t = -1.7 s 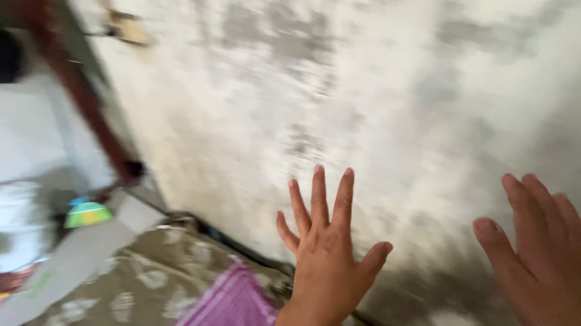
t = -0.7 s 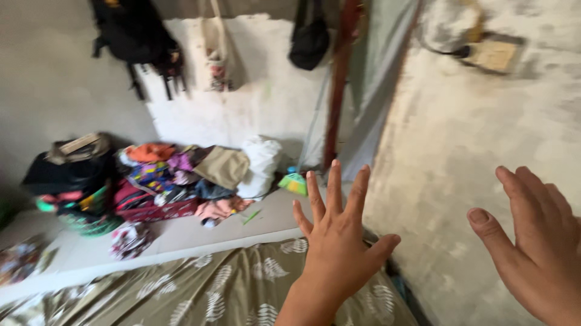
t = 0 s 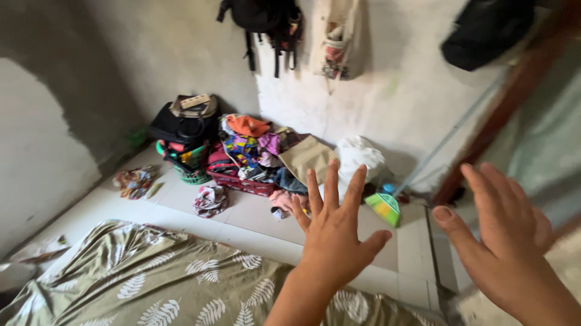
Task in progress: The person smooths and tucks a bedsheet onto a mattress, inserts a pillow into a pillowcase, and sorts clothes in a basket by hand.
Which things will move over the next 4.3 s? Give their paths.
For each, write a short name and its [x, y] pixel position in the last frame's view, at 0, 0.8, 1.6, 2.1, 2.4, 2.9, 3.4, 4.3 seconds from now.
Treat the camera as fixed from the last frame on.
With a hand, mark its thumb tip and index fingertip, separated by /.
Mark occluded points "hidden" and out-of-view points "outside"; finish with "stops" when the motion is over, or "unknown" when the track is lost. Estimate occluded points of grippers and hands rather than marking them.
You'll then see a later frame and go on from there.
left hand: [386, 238]/[359, 167] [243, 142]/[212, 102] [138, 85]/[105, 58] [105, 65]/[67, 46] [83, 68]/[42, 53] [4, 69]/outside outside outside
right hand: [441, 217]/[470, 174] [259, 122]/[268, 94] [154, 65]/[162, 48] [112, 45]/[109, 32] [87, 52]/[80, 42] [12, 63]/outside outside outside

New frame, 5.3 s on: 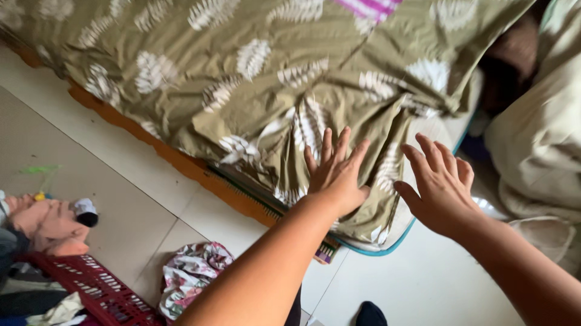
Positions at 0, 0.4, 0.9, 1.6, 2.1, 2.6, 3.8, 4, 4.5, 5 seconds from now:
olive leaf-print bedsheet with purple center panel: [263, 81] [263, 81] [289, 141] [308, 130] [304, 134] [301, 118] outside stops
left hand: [367, 194]/[365, 138] [336, 229]/[342, 187] [340, 218]/[343, 217] [382, 273]/[392, 257] [392, 211]/[396, 172] [391, 213]/[399, 181] [183, 68]/outside [165, 38]/outside outside outside
right hand: [398, 186]/[404, 147] [379, 211]/[379, 177] [368, 216]/[360, 197] [433, 267]/[433, 267] [429, 172]/[448, 170] [480, 195]/[490, 199] [277, 13]/outside outside outside outside

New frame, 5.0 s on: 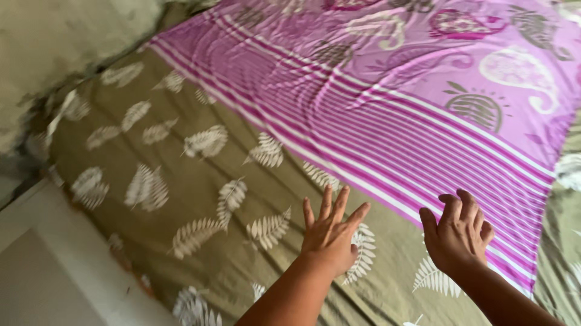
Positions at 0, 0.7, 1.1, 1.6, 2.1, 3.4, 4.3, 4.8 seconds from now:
olive leaf-print bedsheet with purple center panel: [318, 140] [318, 140] [318, 140] [318, 140] [298, 217] [199, 210] [126, 147] [320, 179]
left hand: [353, 249]/[366, 204] [302, 261]/[338, 236] [278, 316]/[321, 302] outside outside [149, 288]/[183, 250] [57, 235]/[90, 203] [37, 169]/[61, 134]
right hand: [423, 212]/[444, 195] [395, 273]/[429, 274] outside outside outside [218, 300]/[250, 283] [119, 211]/[144, 192] [95, 150]/[119, 129]

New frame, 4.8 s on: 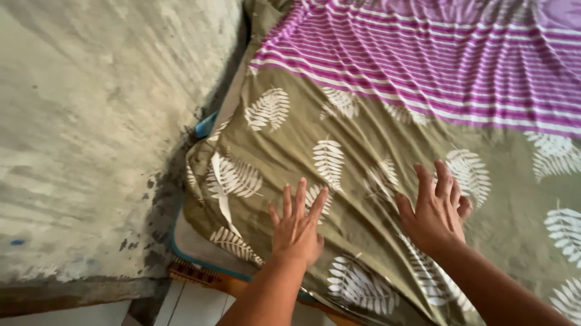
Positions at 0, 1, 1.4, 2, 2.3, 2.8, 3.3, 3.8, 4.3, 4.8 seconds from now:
olive leaf-print bedsheet with purple center panel: [399, 140] [399, 140] [274, 122] [288, 124] outside stops
left hand: [318, 238]/[325, 188] [210, 208]/[221, 183] [202, 186]/[218, 172] [173, 213]/[179, 217] [192, 189]/[194, 155] [218, 80]/outside unknown
right hand: [399, 198]/[420, 165] [284, 165]/[300, 138] [239, 192]/[257, 160] [191, 225]/[194, 208] [227, 185]/[236, 154] [277, 61]/outside unknown

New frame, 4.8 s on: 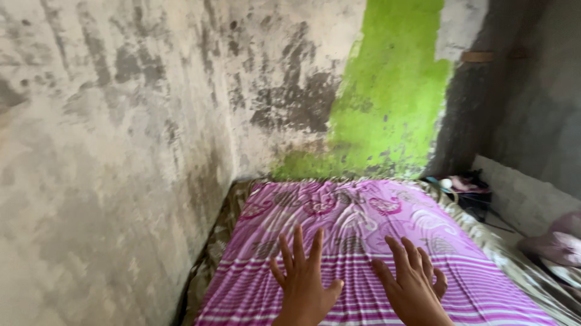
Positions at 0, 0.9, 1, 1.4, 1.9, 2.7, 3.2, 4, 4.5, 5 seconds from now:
olive leaf-print bedsheet with purple center panel: [354, 249] [354, 249] [354, 249] [354, 249] [354, 249] [354, 249] outside outside outside outside
left hand: [340, 285]/[316, 229] outside/[184, 276] outside/[175, 277] outside/[189, 287] outside/[201, 314] outside outside outside outside outside
right hand: [377, 264]/[391, 239] [249, 280]/[267, 252] [238, 282]/[258, 255] [234, 296]/[258, 272] [255, 325]/[272, 302] outside outside outside outside outside

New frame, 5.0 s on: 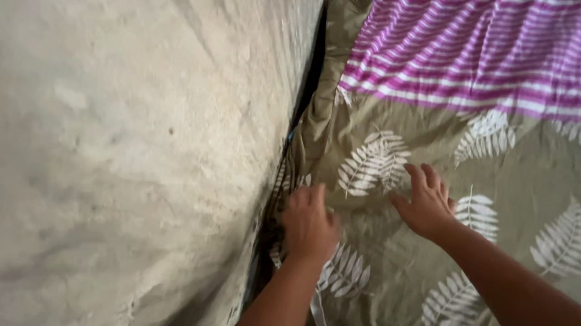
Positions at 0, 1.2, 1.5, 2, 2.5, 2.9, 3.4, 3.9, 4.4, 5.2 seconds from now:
olive leaf-print bedsheet with purple center panel: [436, 158] outside stops
left hand: [330, 213]/[318, 185] [461, 298]/[418, 232] unknown
right hand: [390, 197]/[407, 165] [534, 293]/[564, 240] outside unknown

